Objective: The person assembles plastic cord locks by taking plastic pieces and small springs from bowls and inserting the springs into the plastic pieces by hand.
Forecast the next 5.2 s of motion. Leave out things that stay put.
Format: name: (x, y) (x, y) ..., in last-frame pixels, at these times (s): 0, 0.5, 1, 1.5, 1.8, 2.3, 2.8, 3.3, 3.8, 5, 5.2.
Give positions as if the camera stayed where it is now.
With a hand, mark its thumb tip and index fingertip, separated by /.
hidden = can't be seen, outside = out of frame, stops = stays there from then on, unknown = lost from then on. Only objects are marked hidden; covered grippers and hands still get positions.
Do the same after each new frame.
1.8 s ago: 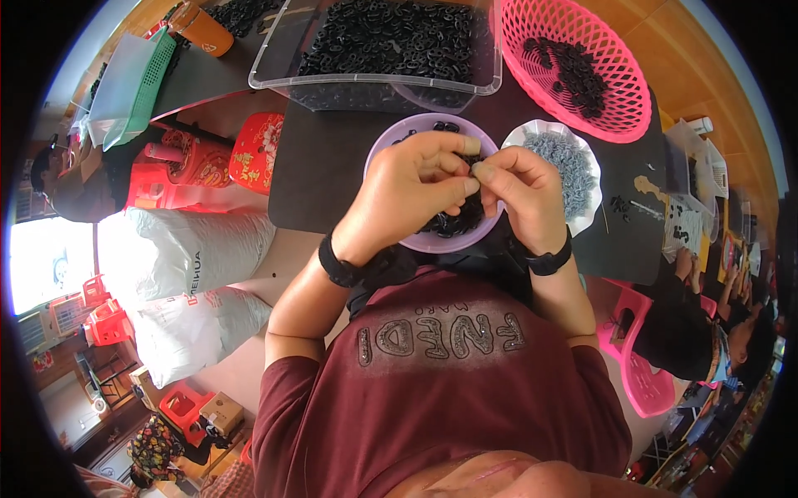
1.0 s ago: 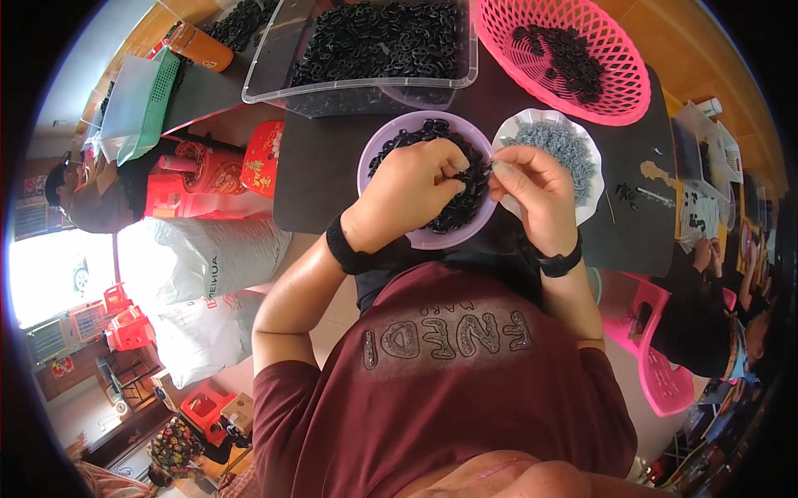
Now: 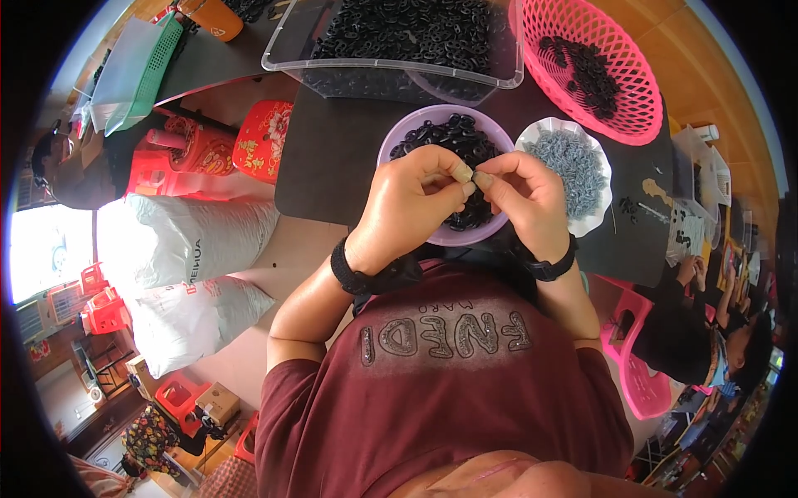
black plastic cord lock plunger: (475, 176) (481, 183) (528, 145) hidden hidden hidden hidden hidden hidden hidden hidden
black plastic cord lock housing: (469, 182) (476, 182) (528, 145) hidden hidden hidden hidden hidden hidden hidden hidden
black plastic cord lock plunger: hidden hidden hidden hidden hidden hidden hidden (496, 162) (494, 170) (513, 170) (515, 176)
small metal spring: hidden hidden hidden hidden hidden (568, 177) (543, 203) (521, 204) (516, 185) (519, 178) hidden
left hand: (466, 187)/(462, 176) (465, 183)/(459, 171) (464, 168)/(460, 156) (471, 175)/(474, 162) (474, 175)/(465, 169) (475, 176)/(473, 166) (492, 182)/(487, 173) (494, 167)/(491, 163) (487, 172)/(490, 165) (501, 180)/(503, 163) (501, 183)/(504, 168)
right hand: (483, 180)/(480, 172) (478, 196)/(476, 166) (531, 158)/(535, 133) (598, 140)/(603, 122) (556, 184)/(559, 175) (575, 183)/(576, 176) (554, 210)/(553, 201) (527, 213)/(526, 205) (524, 191)/(529, 181) (515, 186)/(528, 180) (517, 188)/(525, 180)

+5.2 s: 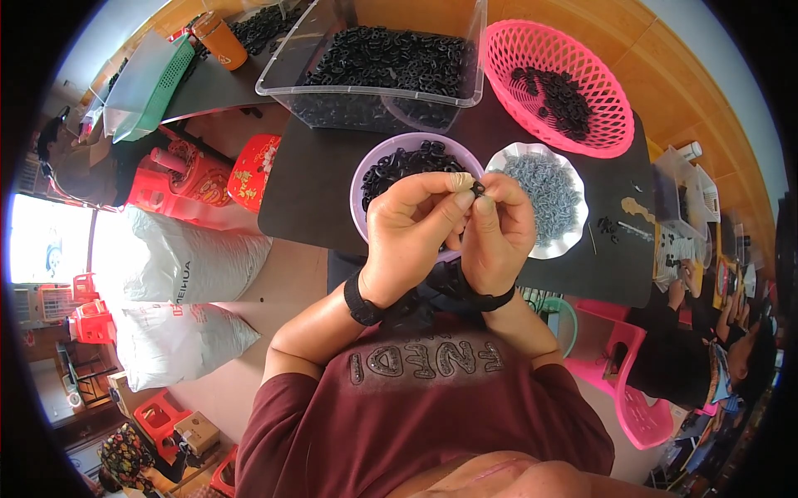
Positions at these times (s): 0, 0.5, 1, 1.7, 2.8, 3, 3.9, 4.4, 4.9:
black plastic cord lock plunger: (478, 189) (468, 185) (489, 191) hidden (481, 196) (475, 194) (466, 199) (451, 204) (444, 209)
black plastic cord lock housing: hidden hidden hidden hidden (463, 203) (461, 210) (445, 209) (446, 213) (441, 214)
left hand: (463, 197)/(466, 182) (458, 191)/(459, 175) (433, 194)/(436, 184) (446, 181)/(446, 170) (459, 209)/(466, 197) (455, 213)/(462, 199) (438, 216)/(440, 200) (437, 220)/(435, 208) (431, 219)/(430, 207)
right hand: (480, 201)/(488, 194) (481, 197)/(475, 173) (498, 194)/(492, 183) unknown

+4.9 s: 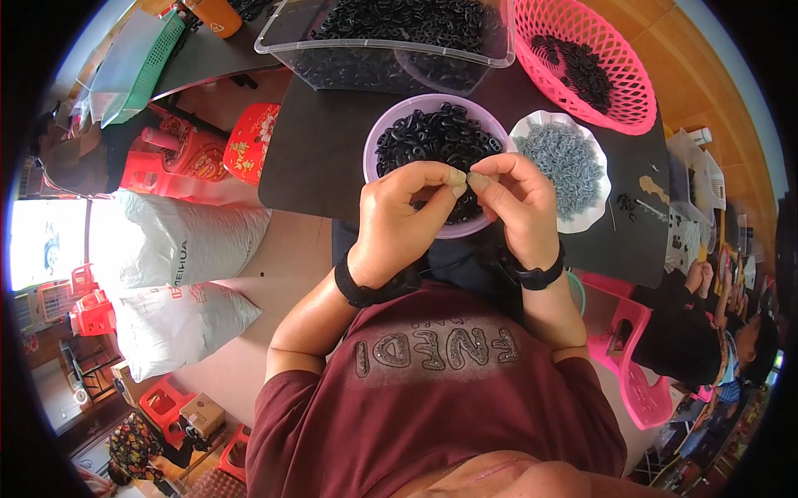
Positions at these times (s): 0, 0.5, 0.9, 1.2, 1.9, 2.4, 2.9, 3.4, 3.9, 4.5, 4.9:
black plastic cord lock plunger: (469, 177) (474, 186) (472, 194) hidden hidden hidden hidden hidden hidden hidden hidden
small metal spring: hidden hidden hidden hidden hidden hidden (564, 182) (558, 182) (555, 185) (480, 174) (474, 178)
left hand: (454, 187)/(453, 174) (459, 183)/(443, 176) (461, 187)/(442, 183) (430, 159)/(430, 141) (445, 139)/(447, 131) (443, 132)/(443, 127) (448, 160)/(447, 154) (450, 154)/(449, 143) (456, 175)/(459, 162) (470, 179)/(475, 175) (455, 178)/(463, 173)
right hand: (476, 182)/(475, 169) (470, 205)/(470, 168) (473, 202)/(476, 176) (571, 148)/(577, 129) (560, 191)/(558, 183) (576, 188)/(577, 184) (572, 187)/(576, 183) (565, 185)/(566, 184) (561, 192)/(561, 183) (485, 179)/(488, 172) (482, 180)/(483, 174)

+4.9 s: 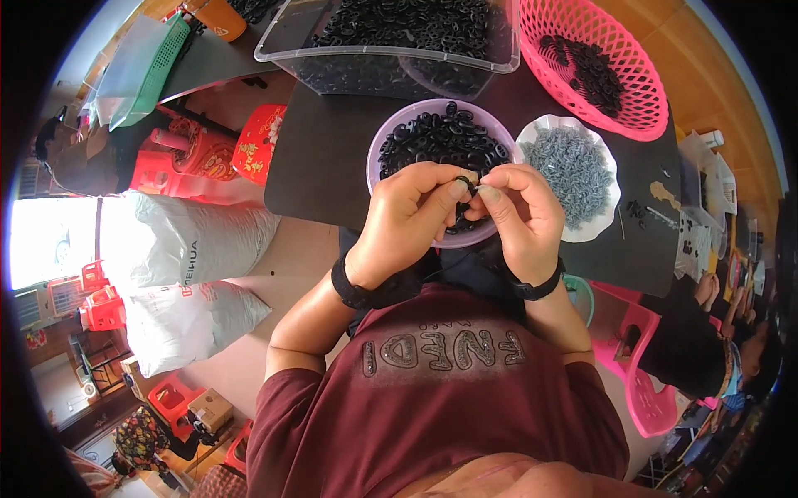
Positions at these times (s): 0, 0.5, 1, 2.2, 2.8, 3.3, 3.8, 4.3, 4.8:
black plastic cord lock plunger: (465, 183) (467, 190) (473, 189) (472, 207) (481, 204) (485, 200) (496, 176) (491, 178) (488, 178)
left hand: (458, 187)/(467, 181) (458, 197)/(464, 188) (468, 202)/(469, 193) (457, 216)/(458, 211) (445, 170)/(445, 155) (472, 191)/(469, 189) (478, 169)/(486, 179) (475, 162)/(489, 172) (473, 163)/(487, 173)
right hand: (486, 190)/(487, 183) (482, 196)/(484, 189) (487, 193)/(488, 190) (483, 210)/(478, 191) (485, 214)/(485, 200) (488, 210)/(485, 191) (500, 192)/(514, 183) (497, 192)/(511, 185) (494, 192)/(507, 185)

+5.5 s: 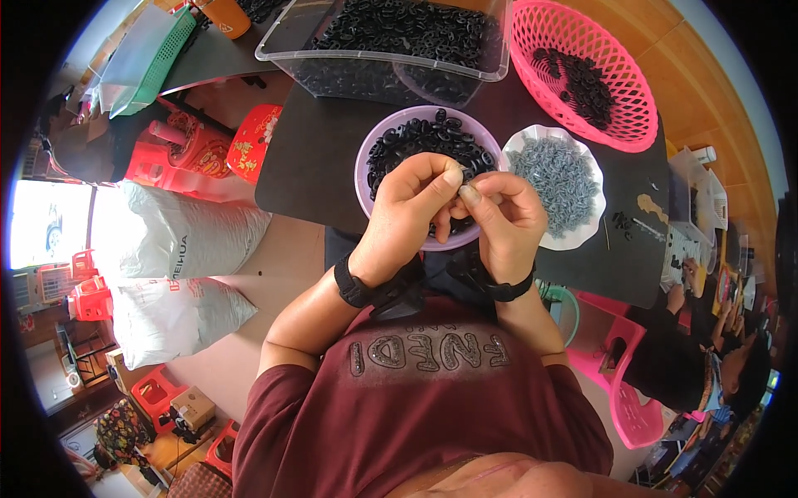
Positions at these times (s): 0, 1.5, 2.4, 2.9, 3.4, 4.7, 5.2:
black plastic cord lock piece: hidden hidden hidden hidden hidden (518, 213) (535, 218)
small metal spring: hidden hidden hidden hidden (571, 187) (522, 210) (538, 218)
left hand: (455, 170)/(463, 177) (401, 167)/(412, 174) unknown
right hand: (473, 197)/(482, 184) (462, 200)/(458, 193) (501, 177)/(500, 171) (566, 186)/(569, 185) (576, 190)/(576, 189) (527, 205)/(518, 197) (547, 208)/(536, 207)

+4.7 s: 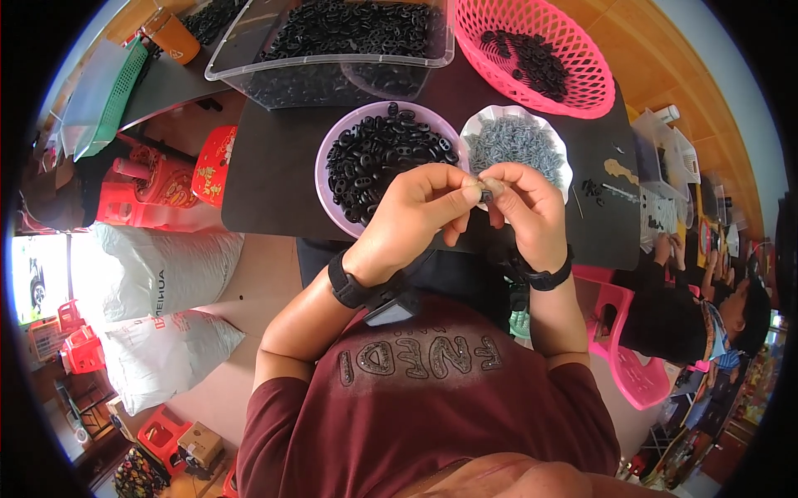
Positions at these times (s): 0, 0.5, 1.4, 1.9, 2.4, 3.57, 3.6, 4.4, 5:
black plastic cord lock piece: (484, 194) (502, 196) (496, 181) (460, 164) (454, 159) (453, 172) (455, 178) (444, 206) (433, 170)
small metal spring: (487, 190) (504, 195) (499, 183) hidden hidden hidden hidden hidden hidden
left hand: (473, 188)/(478, 194) (493, 186)/(497, 198) (487, 175)/(493, 185) (453, 170)/(458, 157) (440, 164)/(450, 149) (443, 175)/(450, 162) (442, 179)/(448, 167) (352, 150)/(352, 135) (401, 192)/(411, 154)
right hand: (491, 184)/(482, 178) (512, 184)/(502, 185) (505, 194)/(503, 186) (469, 173)/(474, 162) (465, 175)/(474, 164) (480, 174)/(468, 157) (474, 178)/(463, 161) (448, 209)/(445, 198) (441, 176)/(434, 164)

